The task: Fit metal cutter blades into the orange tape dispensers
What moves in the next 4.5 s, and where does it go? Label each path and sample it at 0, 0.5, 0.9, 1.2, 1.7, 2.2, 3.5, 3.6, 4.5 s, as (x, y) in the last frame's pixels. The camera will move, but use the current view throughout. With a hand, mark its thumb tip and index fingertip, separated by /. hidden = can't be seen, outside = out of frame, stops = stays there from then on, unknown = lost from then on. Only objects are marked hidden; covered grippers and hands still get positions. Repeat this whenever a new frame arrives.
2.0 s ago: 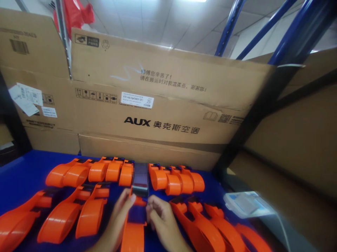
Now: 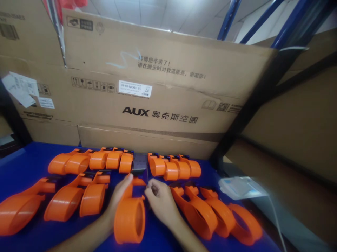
orange tape dispenser: (130, 212) (123, 207) (124, 206) (124, 205) (133, 217) (134, 219) (137, 219) (138, 220) (135, 219)
black blade cover: (138, 172) (127, 166) (129, 166) (130, 166) (139, 173) (139, 175) (136, 175) (137, 176) (137, 178)
left hand: (134, 174)/(138, 178) (124, 167)/(127, 176) unknown
right hand: (147, 188)/(151, 194) (150, 203)/(141, 192) (147, 216)/(142, 216) (146, 215)/(142, 214) (146, 186)/(147, 171) (147, 187)/(145, 175) (150, 190)/(145, 172) (149, 191)/(145, 173) (149, 192)/(143, 177)

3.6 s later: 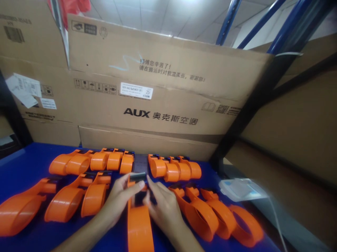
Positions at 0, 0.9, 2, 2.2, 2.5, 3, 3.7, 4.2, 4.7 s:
orange tape dispenser: (139, 221) (136, 221) (135, 222) (138, 224) (138, 225) (130, 222) (134, 221) (130, 209) (128, 219)
small blue plastic clip: hidden hidden (144, 187) (146, 192) (147, 193) (158, 179) hidden hidden hidden
black blade cover: (137, 177) (138, 179) (138, 180) (139, 182) (139, 183) (135, 179) (138, 180) (147, 181) hidden
metal cutter blade: hidden hidden hidden hidden hidden hidden hidden (129, 167) (133, 174)
left hand: (144, 182)/(144, 177) (144, 184)/(144, 178) (142, 181)/(144, 181) (144, 185)/(144, 182) (145, 185)/(145, 181) (138, 180)/(140, 177) (141, 180)/(143, 180) (127, 165)/(131, 173) (130, 170)/(130, 185)
right hand: (150, 192)/(146, 175) (150, 193)/(144, 178) (148, 193)/(147, 179) (149, 194)/(146, 180) (149, 194)/(145, 183) (159, 177)/(156, 183) (150, 188)/(147, 177) (149, 184)/(147, 179) (147, 190)/(143, 187)

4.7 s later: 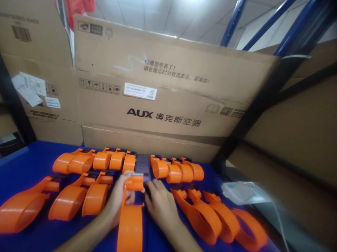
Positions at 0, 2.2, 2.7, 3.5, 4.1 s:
orange tape dispenser: (131, 219) hidden hidden (136, 202) (117, 208)
metal cutter blade: (136, 174) (142, 192) (145, 197) stops
right hand: (149, 191)/(145, 188) (151, 189)/(150, 193) (150, 196)/(146, 186) (145, 215)/(141, 181) (159, 186)/(149, 182)

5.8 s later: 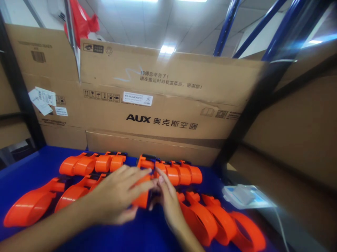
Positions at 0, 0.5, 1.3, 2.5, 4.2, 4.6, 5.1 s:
orange tape dispenser: (143, 185) (155, 199) (135, 211) (140, 219) hidden (127, 216) (130, 218)
small blue plastic clip: hidden (164, 172) (147, 179) (151, 189) hidden (150, 176) (150, 182)
black blade cover: (149, 157) (159, 165) (142, 173) (144, 179) hidden (142, 171) (145, 175)
left hand: (133, 200)/(155, 181) (139, 193)/(146, 179) (138, 177)/(140, 177) (143, 185)/(144, 179) unknown
right hand: (159, 177)/(156, 168) (161, 175)/(157, 171) (145, 184)/(145, 183) (151, 190)/(150, 205) (157, 193)/(158, 197) (162, 197)/(161, 204) (161, 212)/(160, 212)

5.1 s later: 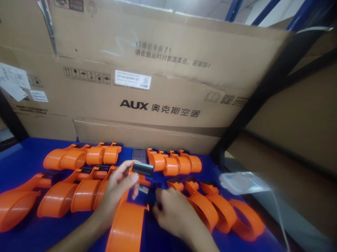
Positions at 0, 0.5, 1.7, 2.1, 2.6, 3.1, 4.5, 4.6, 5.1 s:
orange tape dispenser: (126, 219) (128, 220) (136, 219) (135, 216) (140, 218) (137, 220) (128, 221) (128, 219) (129, 222)
small blue plastic clip: (148, 176) (148, 178) (150, 185) hidden hidden hidden (167, 173) (166, 174) hidden
black blade cover: (142, 169) (143, 169) (141, 175) (138, 169) (140, 174) (139, 175) (137, 174) (136, 172) (138, 175)
left hand: (138, 171)/(140, 165) (139, 172)/(139, 163) (146, 177)/(143, 171) (141, 171)/(140, 170) (148, 179)/(145, 174) (148, 181)/(145, 174) (137, 170)/(140, 175) (135, 168)/(139, 174) (139, 171)/(141, 175)
right hand: (160, 203)/(159, 204) (154, 210)/(153, 208) (152, 187)/(148, 168) (150, 186)/(148, 166) (152, 187)/(150, 169) (152, 190)/(150, 171) (169, 173)/(164, 172) (164, 174)/(159, 175) (157, 179)/(153, 178)

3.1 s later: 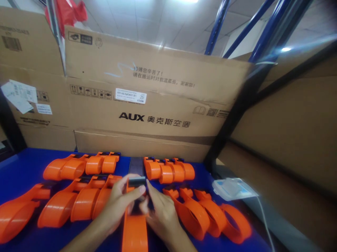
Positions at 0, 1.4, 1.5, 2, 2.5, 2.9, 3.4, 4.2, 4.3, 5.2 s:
orange tape dispenser: (135, 225) (126, 226) (126, 224) (127, 227) (132, 229) (122, 219) (126, 224) (137, 229) (138, 229) (116, 213)
black blade cover: (137, 182) (134, 181) (133, 179) (135, 182) (136, 183) (150, 175) hidden hidden hidden (135, 193)
metal cutter blade: hidden hidden hidden hidden hidden (123, 168) (129, 172) (142, 181) (144, 180) (139, 196)
left hand: (145, 187)/(142, 181) (135, 177)/(137, 182) (133, 175)/(136, 181) (136, 178)/(139, 182) (140, 181)/(141, 184) (125, 168)/(130, 170) (130, 173)/(133, 174) (147, 190)/(144, 184) (148, 191)/(145, 182) (123, 169)/(123, 173)
right hand: (148, 196)/(147, 178) (164, 179)/(159, 179) (159, 180)/(155, 182) (153, 187)/(150, 186) (147, 191)/(143, 180) (153, 182)/(152, 174) (141, 197)/(139, 195) (149, 183)/(149, 183) (150, 182)/(150, 182) (150, 191)/(149, 193)

